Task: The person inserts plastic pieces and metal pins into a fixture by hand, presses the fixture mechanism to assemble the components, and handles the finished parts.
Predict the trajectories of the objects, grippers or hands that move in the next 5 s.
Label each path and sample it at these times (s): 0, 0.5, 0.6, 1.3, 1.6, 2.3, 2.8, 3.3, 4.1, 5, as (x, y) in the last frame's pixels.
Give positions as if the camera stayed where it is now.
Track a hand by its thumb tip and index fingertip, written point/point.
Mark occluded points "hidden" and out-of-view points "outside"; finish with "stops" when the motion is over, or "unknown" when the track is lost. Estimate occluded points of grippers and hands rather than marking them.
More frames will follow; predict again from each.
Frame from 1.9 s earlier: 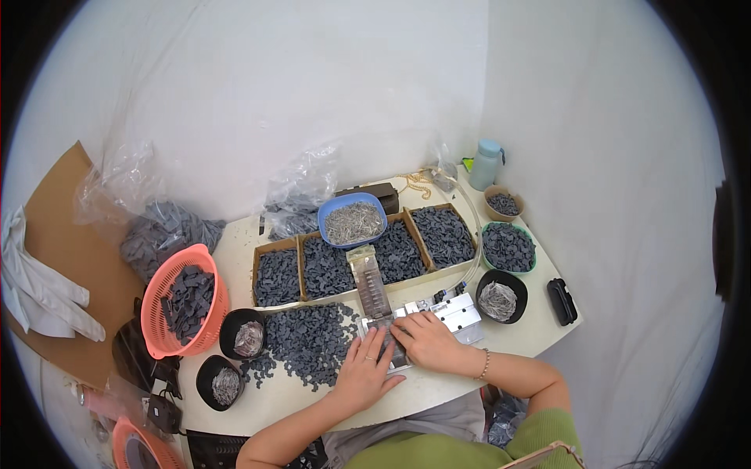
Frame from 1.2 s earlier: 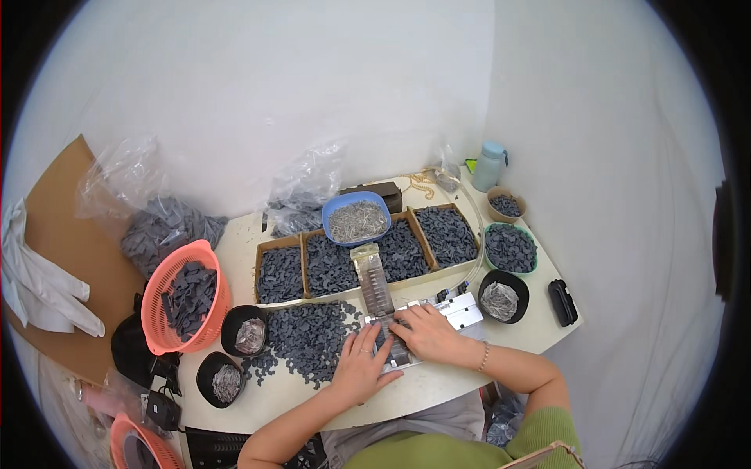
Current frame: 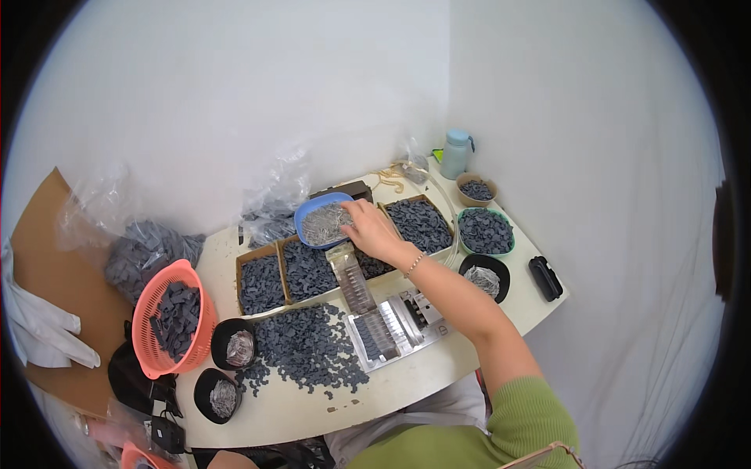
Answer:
hinged metal fixture lid: (351, 279) (344, 276) (366, 327) (371, 330) (346, 279) stops
left hand: (306, 419)/(292, 417) (312, 424)/(299, 420) (314, 421)/(301, 417) (318, 410)/(308, 403) (367, 381)/(366, 365) (365, 352)/(365, 346) (210, 282)/(206, 266) (282, 269)/(277, 261) (264, 300)/(263, 292) (373, 362)/(368, 358)
right hand: (343, 227)/(345, 216) (355, 294)/(352, 276) (378, 344)/(372, 336) (390, 370)/(381, 367) (353, 275)/(349, 245) (417, 231)/(413, 230) (423, 237)/(416, 234) (407, 279)/(398, 277) (405, 306)/(394, 303) (391, 340)/(374, 333)

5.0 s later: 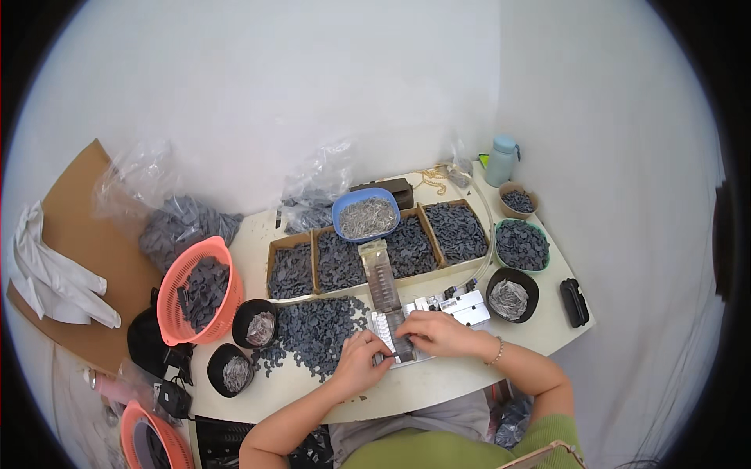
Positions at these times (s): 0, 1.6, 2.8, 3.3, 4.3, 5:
left hand: (391, 362)/(387, 357) (383, 352)/(387, 343) (348, 342)/(345, 338) (386, 365)/(392, 344) (376, 339)/(380, 331) (399, 365)/(391, 335)
right hand: (412, 343)/(397, 334) (410, 252)/(410, 250) (409, 351)/(392, 342) (374, 326)/(367, 323) (405, 350)/(392, 340) (359, 310)/(356, 306)

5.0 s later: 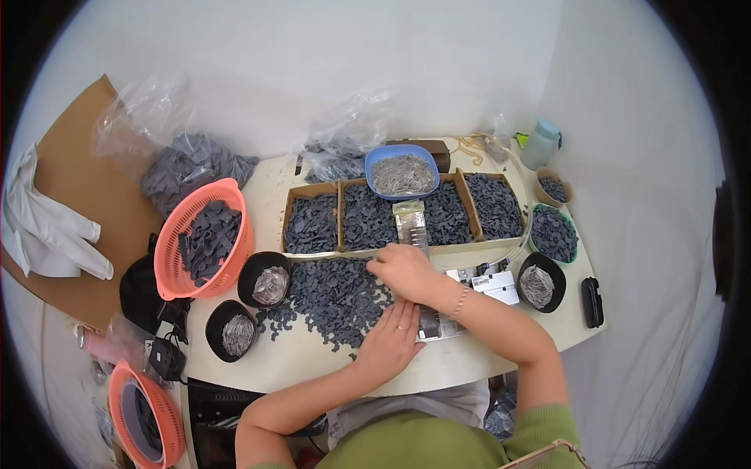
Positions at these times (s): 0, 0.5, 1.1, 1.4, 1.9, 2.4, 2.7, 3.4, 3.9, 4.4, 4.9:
left hand: (418, 340)/(415, 307) (340, 285)/(343, 283) (399, 300)/(406, 291) (396, 317)/(406, 295) (403, 344)/(402, 310) (246, 319)/(242, 310) (236, 326)/(233, 323) (213, 317)/(211, 317) (415, 329)/(418, 324) (415, 348)/(418, 325) (281, 281)/(276, 269)
right hand: (383, 275)/(379, 271) (431, 295)/(427, 289) (435, 308)/(427, 291) (542, 230)/(538, 226) (540, 225)/(539, 216) (415, 295)/(414, 290) (421, 302)/(416, 290) (530, 289)/(530, 285) (534, 284)/(535, 280) (463, 312)/(455, 302) (440, 313)/(426, 307)

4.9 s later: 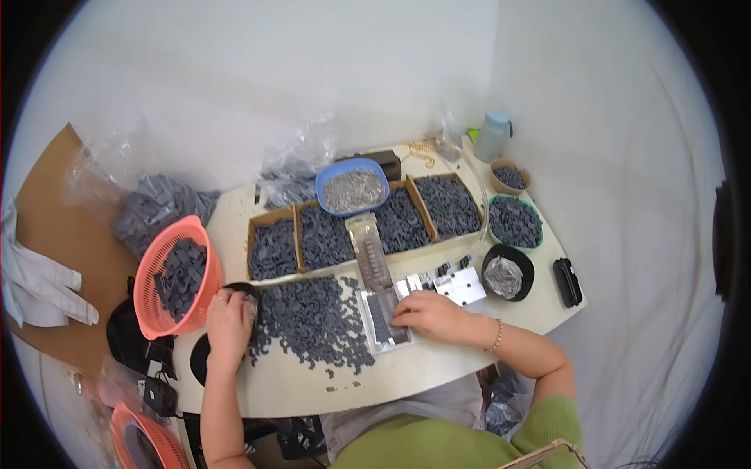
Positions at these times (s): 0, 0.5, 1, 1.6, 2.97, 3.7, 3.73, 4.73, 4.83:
left hand: (252, 311)/(246, 300) (235, 310)/(231, 307) (370, 332)/(366, 329) (391, 343)/(389, 330) (395, 351)/(390, 318) (391, 349)/(381, 312) (391, 350)/(381, 312) (395, 365)/(378, 323) (393, 357)/(375, 314)
right hand: (408, 320)/(393, 316) (361, 195)/(360, 196) (358, 197)/(360, 198) (382, 281)/(383, 279) (405, 304)/(391, 293) (405, 307)/(391, 293) (405, 308)/(392, 293) (387, 310)/(388, 304) (376, 284)/(380, 280)

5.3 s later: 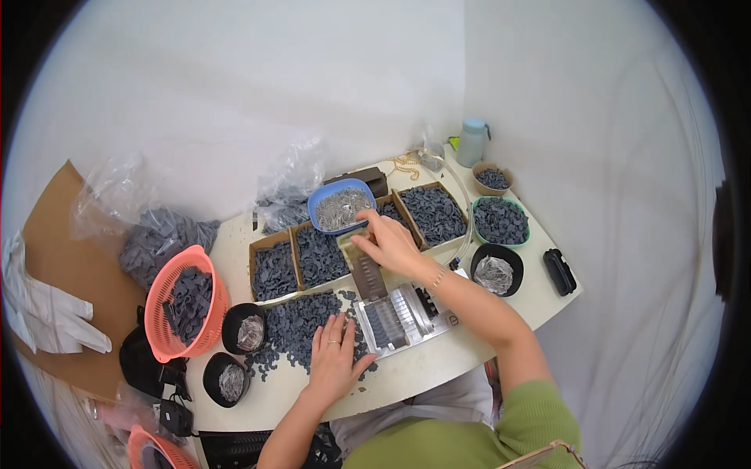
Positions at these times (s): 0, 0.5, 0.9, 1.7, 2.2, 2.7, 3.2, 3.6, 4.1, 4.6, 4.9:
hinged metal fixture lid: (363, 265) (385, 323) (379, 316) (362, 261) (362, 261) (362, 261) (362, 261) (363, 266) (385, 319) (383, 320) (366, 265)
gray plastic link strip: (378, 326) hidden hidden (359, 309) (338, 303) (344, 307) (379, 320) stops
left hand: (375, 357)/(351, 322) (362, 356)/(347, 325) (370, 364)/(367, 338) (351, 307)/(349, 314) (310, 298)/(319, 303) (322, 309)/(327, 313) (383, 346)/(380, 340) (398, 374)/(385, 342) (365, 377)/(363, 364) (348, 347)/(348, 334) (381, 356)/(379, 341)
right hand: (358, 241)/(365, 225) (399, 389)/(390, 367) (397, 331)/(388, 325) (437, 224)/(433, 221) (345, 316)/(336, 294) (369, 308)/(365, 298) (387, 310)/(379, 305) (370, 248)/(368, 234) (403, 366)/(392, 356) (402, 366)/(386, 359) (371, 263)/(365, 235)

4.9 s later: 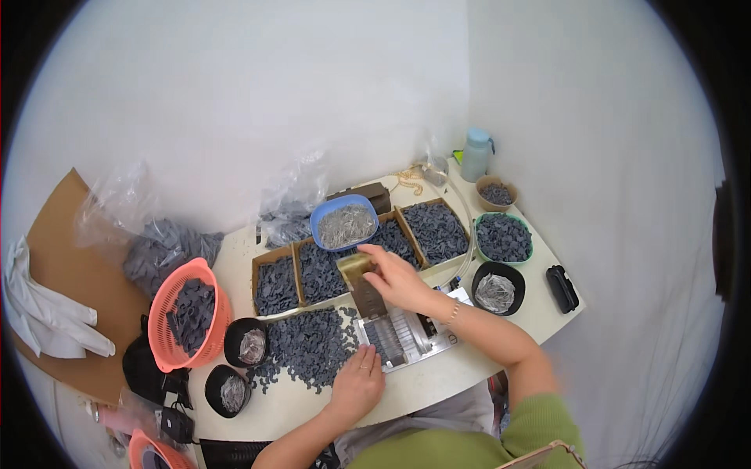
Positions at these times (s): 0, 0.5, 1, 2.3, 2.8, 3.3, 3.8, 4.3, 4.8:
gray plastic link strip: (377, 340) (375, 338) (373, 338) (372, 338) (371, 338) (366, 339) (212, 294) hidden hidden
left hand: (378, 372)/(376, 358) (378, 369)/(375, 365) (377, 366)/(374, 366) (379, 365)/(375, 367) (379, 367)/(377, 366) (362, 334)/(358, 332) (195, 295)/(198, 296) (267, 287)/(267, 278) (287, 301)/(288, 291)
right hand: (368, 282)/(362, 254) (433, 244)/(425, 238) (429, 252)/(421, 243) (420, 217)/(417, 231) (477, 167)/(472, 176) (414, 209)/(411, 201) (416, 237)/(414, 230) (423, 236)/(418, 230) (398, 319)/(390, 311)

